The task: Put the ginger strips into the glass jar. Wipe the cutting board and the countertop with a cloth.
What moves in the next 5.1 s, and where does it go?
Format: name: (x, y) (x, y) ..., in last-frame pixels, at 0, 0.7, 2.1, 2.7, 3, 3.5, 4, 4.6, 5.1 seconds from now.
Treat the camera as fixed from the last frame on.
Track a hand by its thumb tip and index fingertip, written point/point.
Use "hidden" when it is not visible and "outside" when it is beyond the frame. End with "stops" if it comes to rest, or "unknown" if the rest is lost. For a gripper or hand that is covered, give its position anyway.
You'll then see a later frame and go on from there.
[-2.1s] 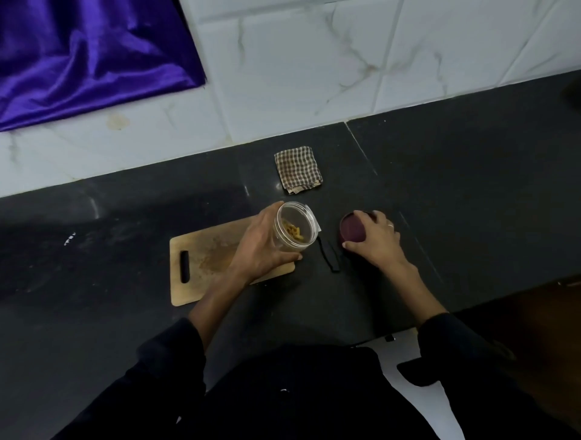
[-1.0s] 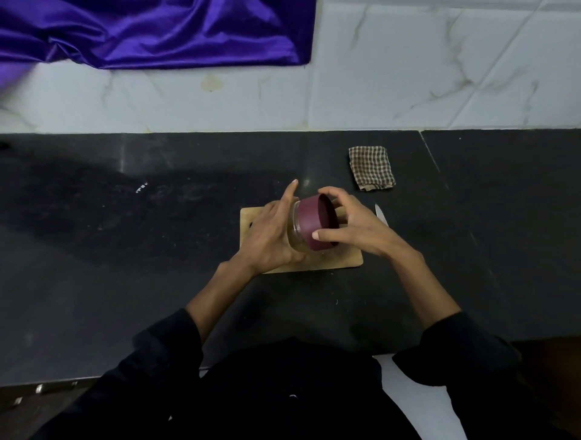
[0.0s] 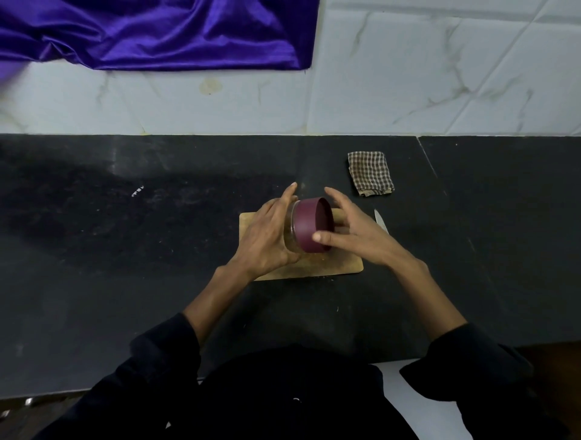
glass jar with ginger strips: (290, 228) (289, 226) (281, 231) (287, 169) (284, 161) (287, 156) stops
maroon jar lid: (312, 224) (312, 222) (302, 217) (290, 143) (285, 135) stops
checkered cloth: (370, 173) (370, 173) (370, 173) (370, 173) (370, 173) (370, 173) (370, 173) (369, 173) (395, 169)
left hand: (310, 255)/(293, 184) (311, 252)/(294, 182) (307, 253)/(277, 189) (281, 184)/(261, 151) (280, 179)/(262, 149) (287, 195)/(283, 179) (367, 193)/(358, 169) (355, 196)/(347, 172) (333, 210)/(333, 189)
right hand: (310, 237)/(321, 194) (306, 240)/(320, 191) (294, 238)/(306, 190) (278, 157)/(298, 122) (275, 150)/(291, 117) (303, 160)/(317, 139) (399, 185)/(403, 177) (374, 173)/(384, 172) (391, 175)/(387, 168)

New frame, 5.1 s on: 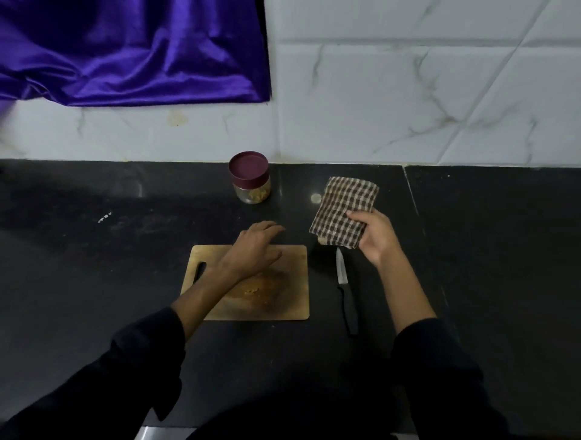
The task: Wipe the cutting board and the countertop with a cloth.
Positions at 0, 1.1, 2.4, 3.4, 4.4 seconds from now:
checkered cloth: (344, 211) (225, 231) (202, 283) (210, 263) (187, 286)
wooden cutting board: (249, 284) (245, 277) (201, 248) (165, 244) (153, 240)
left hand: (278, 251)/(283, 228) (185, 253)/(180, 242) (124, 246)/(125, 230) (96, 263)/(94, 251) (167, 262)/(176, 237)
right hand: (343, 217)/(341, 208) (237, 238)/(235, 232) (241, 269)/(210, 255) (238, 265)/(216, 248) (215, 282)/(199, 287)

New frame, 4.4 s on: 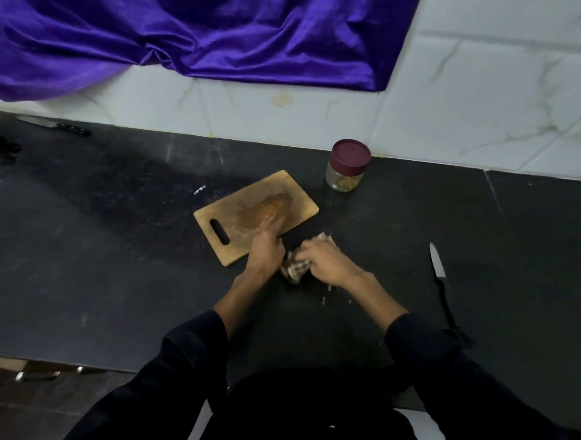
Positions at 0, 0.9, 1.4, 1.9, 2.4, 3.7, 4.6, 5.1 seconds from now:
checkered cloth: (298, 263) (343, 260) (362, 259) (322, 254) (390, 386) (278, 255) (369, 346) (400, 394)
left hand: (275, 238)/(282, 214) (291, 248)/(291, 220) (290, 248)/(290, 221) (274, 283)/(290, 259) (338, 316)/(358, 299) (230, 299)/(247, 273) (282, 306)/(304, 288) (338, 336)/(364, 318)
right hand: (322, 262)/(303, 265) (363, 254)/(347, 253) (382, 272)/(368, 261) (337, 262)/(321, 251) (413, 394)/(379, 379) (297, 261)/(274, 257) (404, 339)/(378, 329) (421, 411)/(391, 396)

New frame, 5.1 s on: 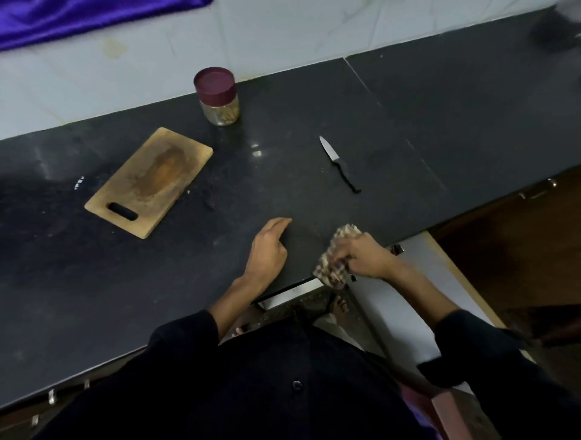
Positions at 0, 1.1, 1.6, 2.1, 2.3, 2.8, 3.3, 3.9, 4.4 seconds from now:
checkered cloth: (335, 259) (322, 185) (320, 123) (299, 99) (291, 95) (300, 99) stops
left hand: (270, 241)/(285, 219) (284, 245)/(300, 231) (286, 148)/(273, 119) (282, 121)/(264, 94) (280, 122)/(263, 98) (284, 127)/(268, 103) (242, 175)/(223, 150) (133, 213)/(104, 223) (119, 214)/(112, 221)
right hand: (349, 260)/(329, 264) (331, 176)/(317, 166) (326, 106)/(319, 106) (303, 79)/(299, 81) (297, 77)/(293, 80) (314, 88)/(307, 84) (251, 140)/(245, 124) (194, 149)/(193, 138) (201, 145)/(198, 153)

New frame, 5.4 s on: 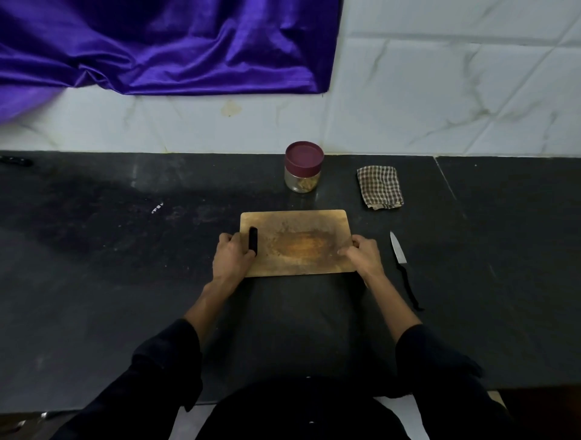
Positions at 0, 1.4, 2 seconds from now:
small black-handled knife: (403, 268) (395, 258) (369, 238)
left hand: (250, 251)/(243, 241) (337, 259)/(337, 226) (318, 255)/(318, 227)
right hand: (335, 252)/(347, 241) (392, 267)/(403, 266) (363, 245)/(375, 247)

